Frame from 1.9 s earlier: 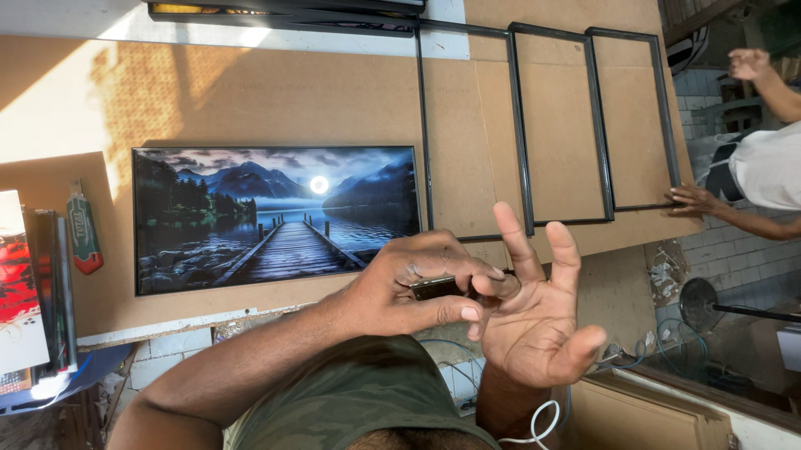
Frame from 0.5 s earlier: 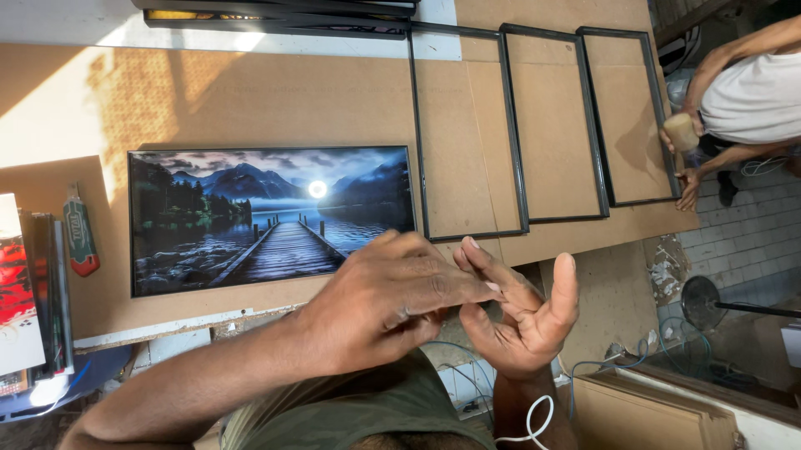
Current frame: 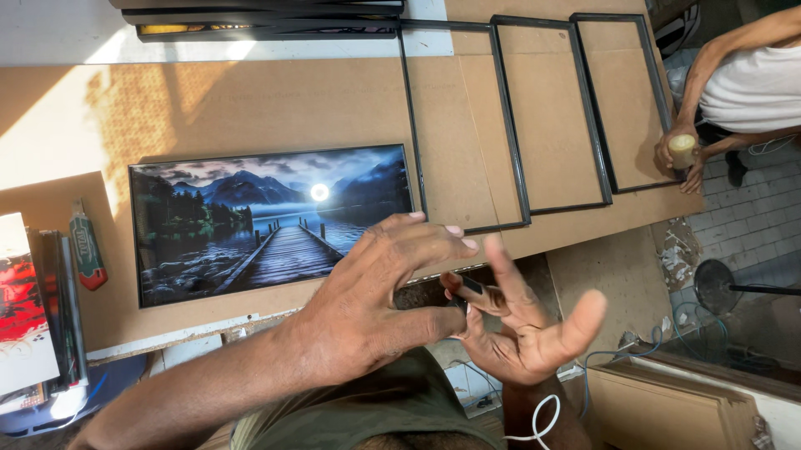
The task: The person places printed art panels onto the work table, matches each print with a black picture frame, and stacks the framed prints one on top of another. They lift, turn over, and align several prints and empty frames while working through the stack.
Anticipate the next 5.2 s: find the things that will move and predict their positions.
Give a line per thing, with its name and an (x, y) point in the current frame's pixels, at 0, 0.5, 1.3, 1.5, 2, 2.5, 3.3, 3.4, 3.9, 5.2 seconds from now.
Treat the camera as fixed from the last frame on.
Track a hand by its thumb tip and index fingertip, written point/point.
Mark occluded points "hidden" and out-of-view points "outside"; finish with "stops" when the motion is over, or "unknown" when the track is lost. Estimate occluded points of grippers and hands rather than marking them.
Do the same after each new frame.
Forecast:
framed lake and pier picture: (273, 222) (273, 222) (273, 222) (273, 222) (273, 222) (273, 222) (273, 222) (273, 222) (282, 214) outside
left hand: (448, 336)/(455, 329) (448, 334)/(466, 319) (481, 332)/(475, 323) (477, 334)/(472, 315) (472, 311)/(488, 291) (456, 295)/(440, 257) (272, 261)/(221, 218) (242, 279)/(184, 237) (200, 305)/(145, 282) outside
right hand: (467, 314)/(596, 304) (469, 340)/(598, 360) (521, 346)/(453, 351) (542, 367)/(466, 367) (506, 390)/(660, 308) (451, 407)/(611, 322) (393, 248)/(418, 213) (398, 259)/(422, 230) (403, 263)/(421, 249) outside

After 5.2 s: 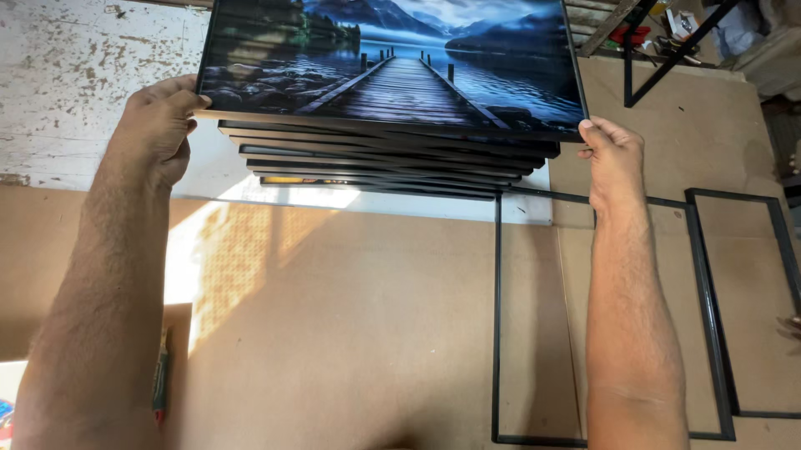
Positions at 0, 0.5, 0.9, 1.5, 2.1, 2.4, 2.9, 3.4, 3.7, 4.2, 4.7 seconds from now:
yellow, red and white calligraphy print: outside outside outside outside outside outside outside outside (364, 412) (409, 383) (408, 371)
black picture frame: (551, 315) (551, 315) (555, 313) (418, 352) (399, 347) stops
left hand: (206, 109)/(211, 87) (211, 97)/(214, 89) (117, 327)/(82, 319) outside outside outside outside outside/(6, 377) (220, 383)/(232, 344) (268, 375)/(269, 338) (274, 372)/(272, 336)
right hand: (584, 124)/(581, 116) (569, 126)/(562, 117) (491, 317)/(506, 311) (410, 430)/(410, 416) outside outside outside outside outside/(509, 438) (525, 428)/(538, 405) (525, 420)/(536, 392)

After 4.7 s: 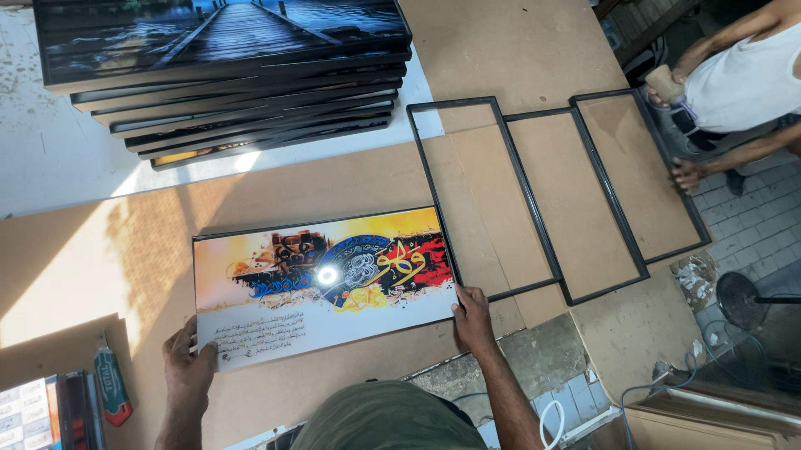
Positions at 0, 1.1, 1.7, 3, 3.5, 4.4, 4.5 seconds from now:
yellow, red and white calligraphy print: (328, 286) (314, 283) (308, 280) (308, 281) (309, 281) outside outside
black picture frame: (328, 283) (315, 283) (309, 281) (308, 281) (309, 281) outside outside
left hand: (213, 342)/(200, 312) (184, 377)/(175, 372) (190, 370)/(182, 369) (268, 348)/(228, 333) (158, 370)/(161, 363) (29, 23)/(27, 20) (40, 33)/(36, 30)
right hand: (451, 301)/(452, 275) (440, 315)/(443, 308) (425, 282)/(436, 267) (356, 263)/(371, 226) (451, 297)/(446, 292) (420, 16)/(418, 9) (414, 26)/(414, 20)

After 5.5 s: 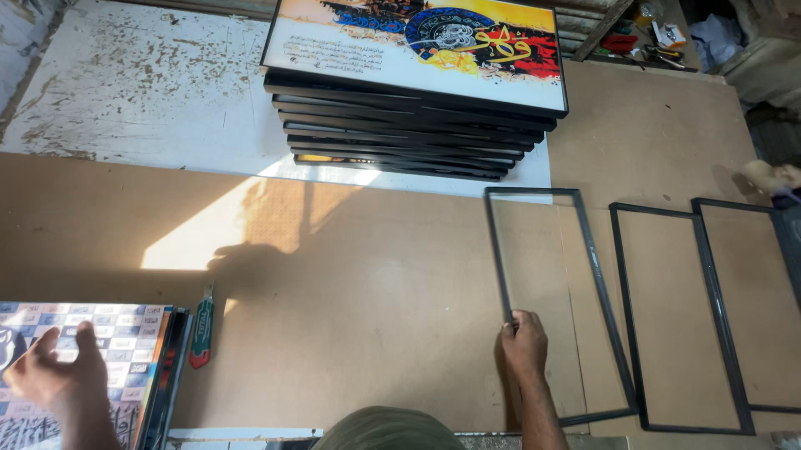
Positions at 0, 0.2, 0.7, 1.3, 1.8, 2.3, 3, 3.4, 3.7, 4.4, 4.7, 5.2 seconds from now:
black picture frame: (558, 304) (486, 339) (390, 327) (392, 327) (392, 327) (392, 327) (392, 327) (392, 324) (392, 323) (399, 327) (386, 335) (402, 317)
purple checkered calligraphy print: (63, 373) (63, 373) (63, 357) (94, 349) (66, 376) (246, 334) (381, 319) (383, 318) (388, 319) (398, 325) (383, 335) (402, 317)
left hand: (86, 325)/(58, 330) (24, 385)/outside outside outside outside outside (278, 333)/(286, 302) (282, 331)/(279, 295) (269, 349)/(263, 327) (291, 353)/(274, 347) (313, 268)/(299, 268) unknown
right hand: (505, 324)/(512, 315) (459, 387)/(461, 380) (344, 406)/(344, 386) outside/(124, 433) (159, 435)/(172, 401) (338, 442)/(350, 414) (505, 402)/(515, 374) (504, 400)/(519, 373) (500, 419)/(510, 401) (508, 388)/(525, 383) (520, 283)/(526, 269) (537, 280)/(532, 278)

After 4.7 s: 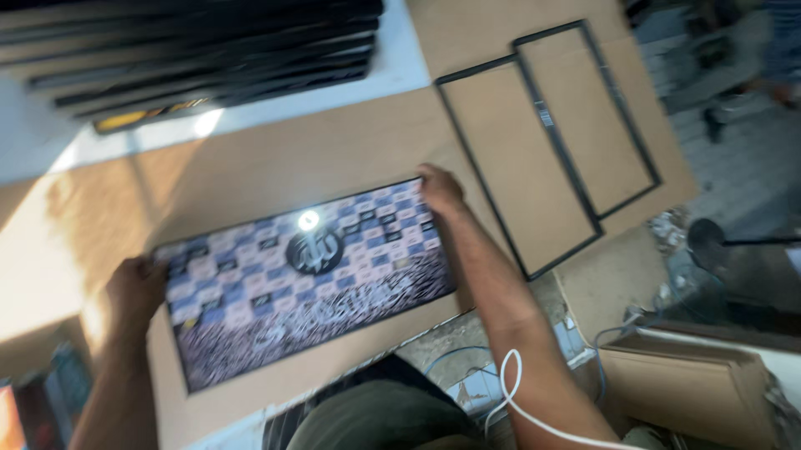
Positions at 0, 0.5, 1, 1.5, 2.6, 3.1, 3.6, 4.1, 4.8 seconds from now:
black picture frame: (309, 281) (322, 256) (322, 256) (322, 256) outside outside outside outside hidden
black picture frame: (518, 165) (518, 165) (518, 165) (518, 165) (518, 165) (518, 165) (518, 165) (478, 210) (304, 298)
purple checkered calligraphy print: (309, 281) (322, 256) (322, 256) (322, 256) outside outside outside outside hidden
right hand: (410, 179)/(412, 163) (426, 170)/(422, 170) (338, 232)/(346, 205) (420, 272)/(447, 242) outside outside (434, 41)/(452, 37) (435, 252)/(439, 244) (273, 381)/(268, 368)

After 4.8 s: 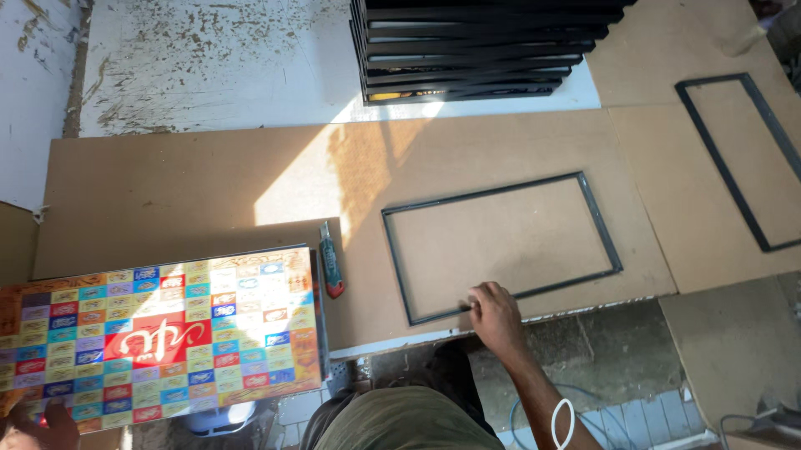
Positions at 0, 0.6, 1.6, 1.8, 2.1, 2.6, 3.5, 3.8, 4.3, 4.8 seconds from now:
multicolored checkered calligraphy print: (156, 340) (179, 331) (179, 327) (182, 326) (179, 326) (183, 332) (269, 297) (306, 243) (372, 243) (386, 240)
left hand: (72, 371)/(36, 373) (32, 406)/outside (42, 408)/(8, 422) (40, 409)/(9, 423) (41, 405)/(8, 420) (31, 406)/outside outside/(10, 424) outside/(207, 444) outside outside
right hand: (471, 306)/(469, 294) (314, 385)/(319, 353) (293, 390)/(314, 363) (293, 391)/(314, 364) (296, 383)/(319, 361) (315, 364)/(331, 352) (364, 346)/(366, 331) outside/(358, 432) outside outside

